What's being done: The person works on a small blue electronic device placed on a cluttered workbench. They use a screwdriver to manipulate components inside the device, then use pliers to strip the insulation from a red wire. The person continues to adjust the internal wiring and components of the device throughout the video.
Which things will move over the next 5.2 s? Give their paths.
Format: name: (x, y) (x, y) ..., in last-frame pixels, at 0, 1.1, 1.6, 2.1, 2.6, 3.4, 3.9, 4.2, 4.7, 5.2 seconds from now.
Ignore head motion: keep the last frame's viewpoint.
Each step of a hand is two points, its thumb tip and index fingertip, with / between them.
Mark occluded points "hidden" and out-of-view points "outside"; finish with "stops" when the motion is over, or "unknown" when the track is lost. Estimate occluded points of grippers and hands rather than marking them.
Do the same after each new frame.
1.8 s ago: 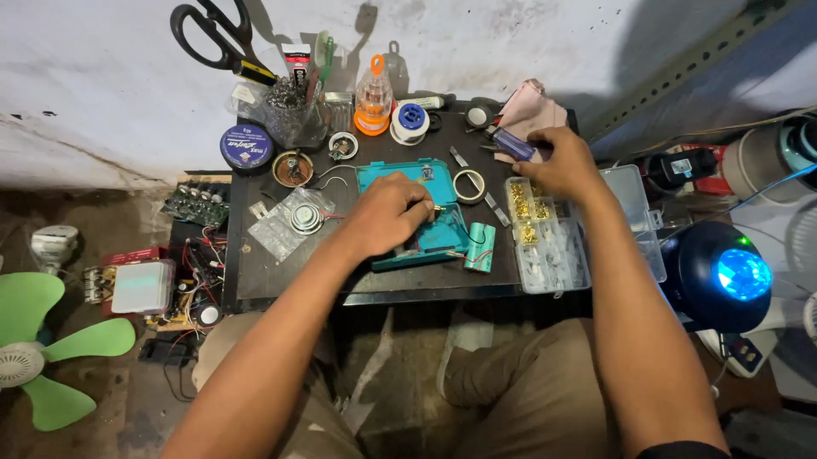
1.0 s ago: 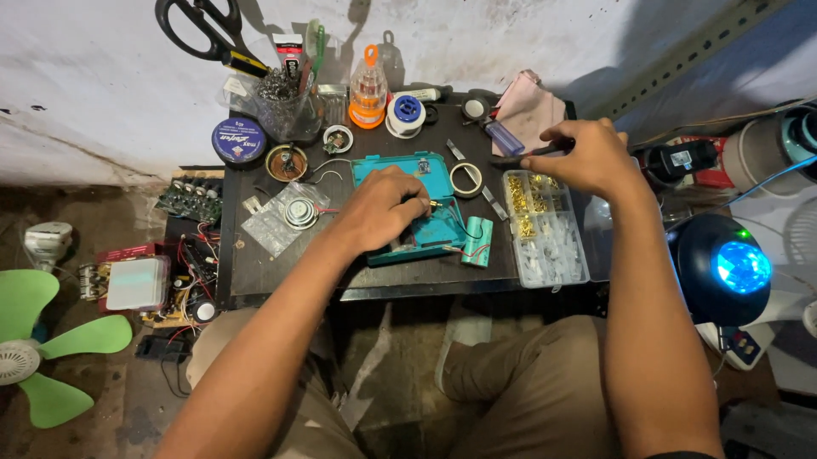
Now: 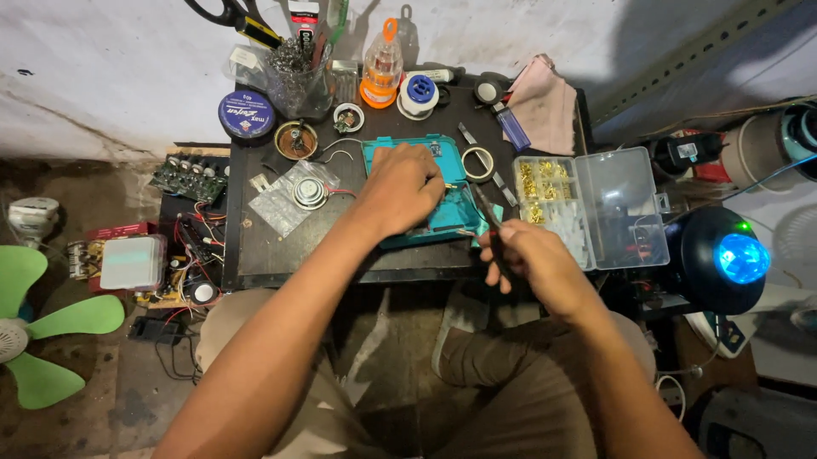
black-handled pliers: (494, 232) (486, 216) (479, 216) stops
left hand: (438, 179)/(428, 199) (434, 175)/(432, 200) (436, 175)/(437, 200) (436, 175)/(439, 200) (437, 172)/(446, 195) (442, 181)/(438, 196) (441, 181)/(434, 204) (441, 177)/(437, 205) (441, 178)/(449, 200) (445, 180)/(451, 207)
right hand: (503, 232)/(481, 244) (483, 215)/(481, 242) (473, 216)/(473, 245) (469, 214)/(467, 244) (476, 214)/(473, 230) stops

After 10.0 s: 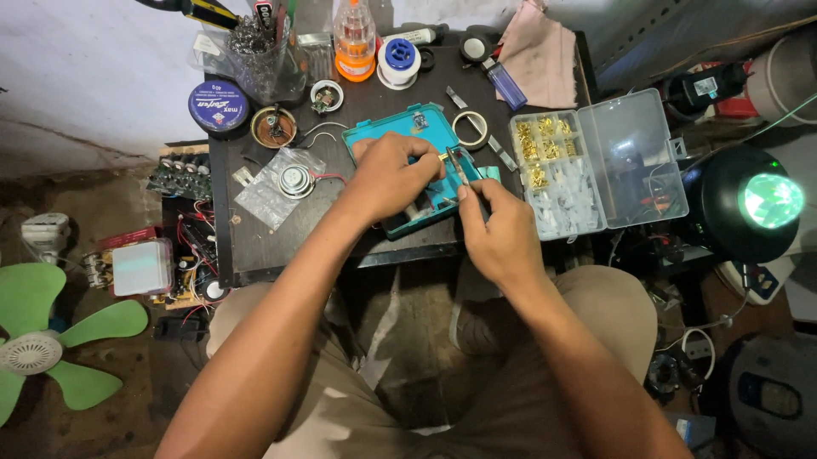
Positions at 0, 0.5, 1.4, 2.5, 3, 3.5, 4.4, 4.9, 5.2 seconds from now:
black-handled pliers: (470, 187) (470, 187) (470, 188) (472, 182) (459, 180) (461, 177) (457, 171) (458, 170) (464, 168)
left hand: (433, 154)/(446, 175) (431, 152)/(442, 184) (436, 156)/(438, 181) (430, 164)/(409, 181) (423, 163)/(425, 178) (428, 151)/(439, 171) stops
right hand: (469, 188)/(462, 204) (466, 189)/(462, 202) (465, 188)/(463, 209) (463, 182)/(462, 195) (451, 180)/(449, 198) (455, 177)/(452, 202) (456, 175)/(451, 200) (460, 175)/(451, 199) (465, 174)/(456, 197)

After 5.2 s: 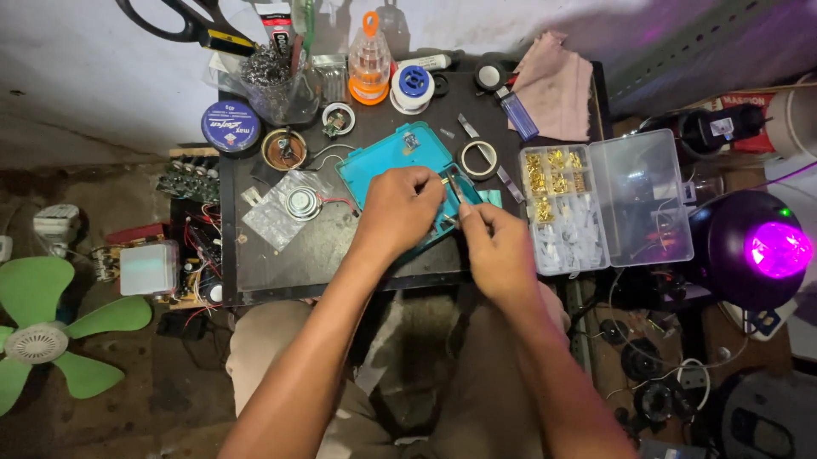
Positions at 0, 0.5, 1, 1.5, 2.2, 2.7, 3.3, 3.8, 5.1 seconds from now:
black-handled pliers: (467, 207) (520, 191) (495, 198) (490, 212) (502, 231) (511, 227) (545, 92) (547, 111) (547, 111)
teal hinged plastic case: (408, 190) (373, 179) (395, 192) (407, 206) (408, 203) (409, 208) (413, 209) (415, 212) (415, 205)
black wire with brass terminal: (444, 181) (404, 164) (430, 185) (443, 200) (436, 192) (434, 171) (428, 151) (426, 149) (480, 182)
left hand: (429, 182)/(439, 202) (392, 170)/(402, 195) (417, 184)/(414, 213) (435, 201)/(445, 226) (428, 189)/(433, 214) (427, 178)/(437, 177) (412, 161)/(426, 156) (410, 152)/(424, 147) (469, 176)/(470, 180)
right hand: (468, 208)/(458, 229) (516, 193)/(507, 205) (490, 199)/(475, 216) (488, 212)/(473, 231) (503, 216)/(483, 229) (530, 220)/(490, 222) (552, 106)/(550, 85) (484, 160)/(486, 152) (492, 191)/(487, 179)

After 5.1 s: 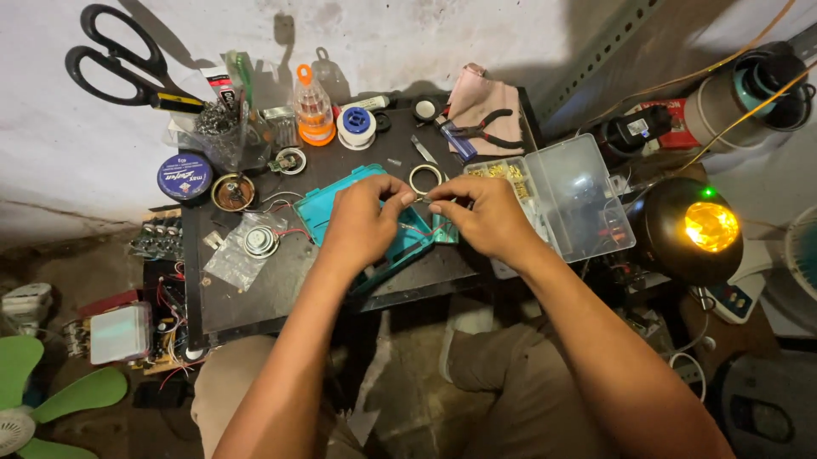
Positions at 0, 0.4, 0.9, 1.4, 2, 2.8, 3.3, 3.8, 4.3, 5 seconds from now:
green battery pack: (444, 227) (444, 227) (444, 227) (444, 227) (444, 227) (444, 227) (444, 227) (429, 223) (436, 224) (453, 206)
black wire with brass terminal: (420, 198) (419, 198) (421, 201) (418, 201) (417, 200) (420, 199) (415, 196) (405, 198) (396, 192) (396, 167)
left hand: (408, 192)/(411, 197) (415, 189)/(414, 196) (412, 199)/(416, 199) (411, 199)/(416, 201) (405, 197)/(414, 197) (413, 194)/(416, 198) (404, 193)/(407, 199) (399, 194)/(399, 201) (391, 191)/(391, 189) (391, 163)/(408, 163)
right hand: (434, 205)/(427, 194) (428, 202)/(420, 196) (429, 202)/(422, 198) (424, 204)/(418, 197) (426, 200)/(421, 195) (427, 202)/(422, 199) (441, 201)/(442, 197) (447, 233)/(442, 231) (446, 254)/(426, 198) (453, 240)/(450, 167)

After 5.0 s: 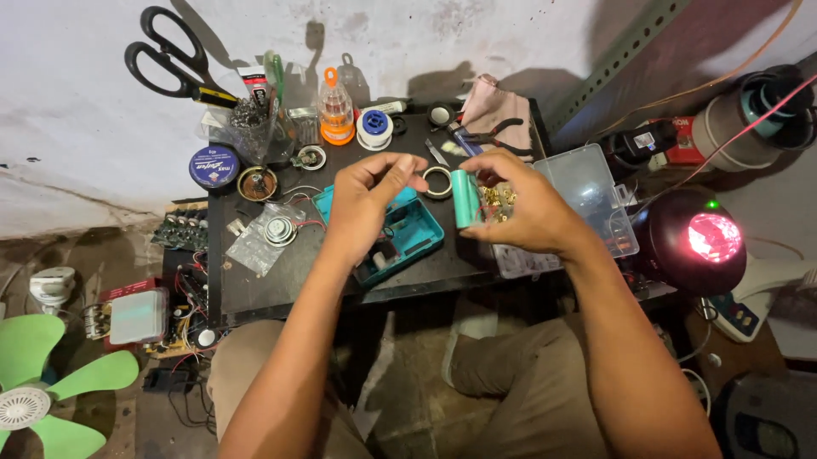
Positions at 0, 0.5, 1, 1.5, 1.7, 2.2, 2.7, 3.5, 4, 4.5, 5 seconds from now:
green battery pack: (466, 199) (486, 208) (468, 245) (444, 285) (444, 285) (444, 285) (444, 285) hidden hidden hidden hidden
black wire with brass terminal: (414, 163) (411, 161) (359, 157) (383, 230) (391, 235) (400, 226) (396, 216) stops
left hand: (410, 159)/(425, 160) (407, 156)/(413, 155) (360, 154)/(366, 153) (382, 257)/(381, 229) (384, 245)/(387, 233) (393, 238)/(393, 233) (388, 227)/(394, 228) (384, 221)/(392, 221) (394, 231)/(398, 228) (392, 225)/(395, 219) (393, 224)/(396, 219)
right hand: (464, 235)/(464, 166) (486, 242)/(480, 177) (476, 278)/(467, 221) (431, 233)/(429, 212) (409, 247)/(407, 231) (411, 225)/(409, 223) (408, 225)/(404, 212) (402, 215)/(403, 219) (404, 216)/(404, 222) (404, 211)/(401, 212) (404, 212)/(398, 210)

